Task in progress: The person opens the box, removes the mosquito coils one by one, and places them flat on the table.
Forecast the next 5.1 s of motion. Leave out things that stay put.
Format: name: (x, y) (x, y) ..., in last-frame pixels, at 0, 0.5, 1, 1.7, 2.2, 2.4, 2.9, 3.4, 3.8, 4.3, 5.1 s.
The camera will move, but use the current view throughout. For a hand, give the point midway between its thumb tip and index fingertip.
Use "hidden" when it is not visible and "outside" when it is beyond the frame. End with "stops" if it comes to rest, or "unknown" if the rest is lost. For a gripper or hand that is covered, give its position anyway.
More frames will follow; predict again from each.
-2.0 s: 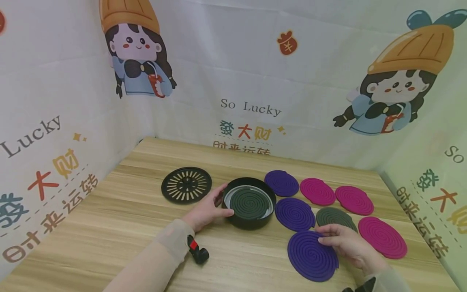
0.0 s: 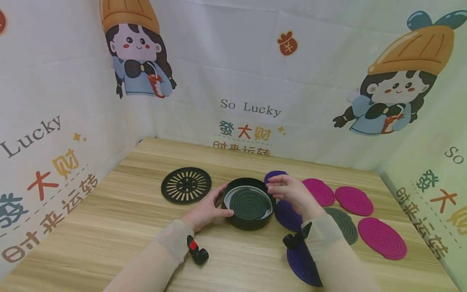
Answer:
right hand: (261, 182) (248, 180) (244, 183) (242, 184) (242, 185) (242, 185) (240, 187) (240, 187) (242, 182) (246, 179) (246, 185)

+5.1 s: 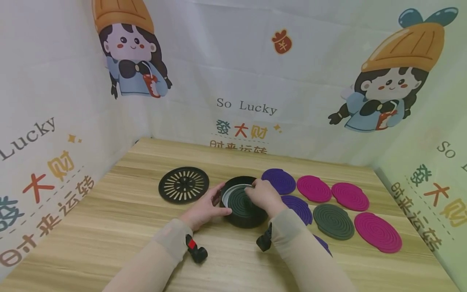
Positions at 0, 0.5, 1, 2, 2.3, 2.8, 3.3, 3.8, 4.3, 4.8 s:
right hand: (243, 184) (245, 183) (244, 184) (250, 180) (253, 180) (252, 181) (250, 181) (249, 182) (245, 182) (245, 184)

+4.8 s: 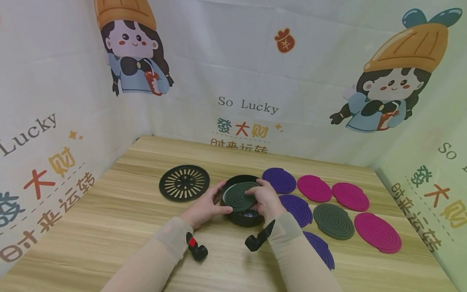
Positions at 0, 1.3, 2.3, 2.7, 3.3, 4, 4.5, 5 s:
dark green mosquito coil: (242, 196) (247, 193) (282, 195) (304, 208) (338, 236) (363, 259) hidden hidden
right hand: (245, 183) (249, 181) (281, 180) (300, 192) (332, 218) (352, 236) unknown

